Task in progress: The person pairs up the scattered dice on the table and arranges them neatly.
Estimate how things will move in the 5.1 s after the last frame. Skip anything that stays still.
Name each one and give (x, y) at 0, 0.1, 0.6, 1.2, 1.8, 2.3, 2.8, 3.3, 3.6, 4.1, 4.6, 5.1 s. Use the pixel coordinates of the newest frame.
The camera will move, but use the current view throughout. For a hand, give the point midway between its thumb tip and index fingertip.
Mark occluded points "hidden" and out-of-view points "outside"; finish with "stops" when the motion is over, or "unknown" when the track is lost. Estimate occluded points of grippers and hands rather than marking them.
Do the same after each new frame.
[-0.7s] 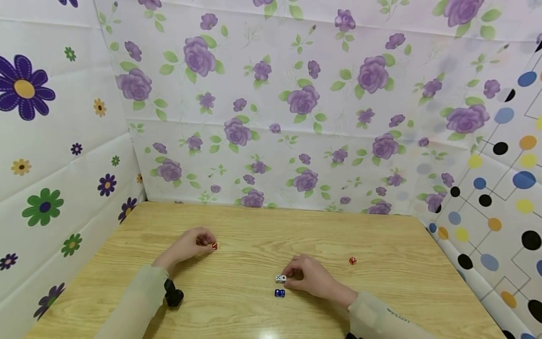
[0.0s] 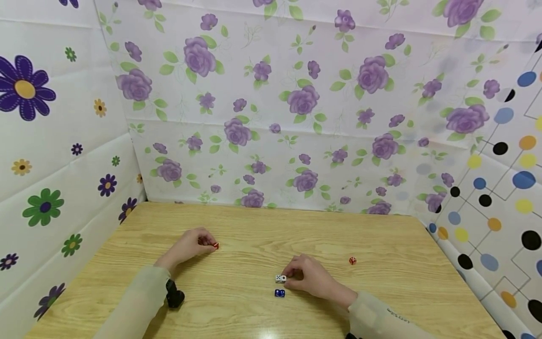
red die: (216, 246) (217, 246) (230, 248) (246, 253) (260, 257) (268, 261) (275, 264) stops
left hand: (214, 245) (216, 245) (227, 246) (244, 252) (257, 257) (265, 260) (272, 262) stops
right hand: (279, 278) (279, 278) (279, 278) (279, 278) (278, 278) (278, 278) (278, 278) (279, 278) (278, 278) (279, 278) (279, 278) (306, 257)

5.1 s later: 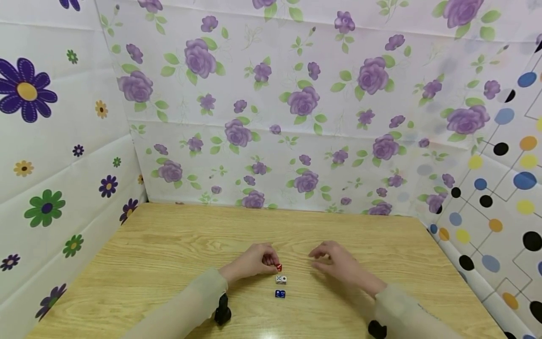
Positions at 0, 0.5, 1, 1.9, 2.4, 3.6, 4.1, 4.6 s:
red die: (353, 261) (353, 261) (353, 261) (324, 261) (302, 263) (285, 267) stops
right hand: (307, 258) (342, 246) (346, 257) (319, 260) (298, 261) (282, 266) stops

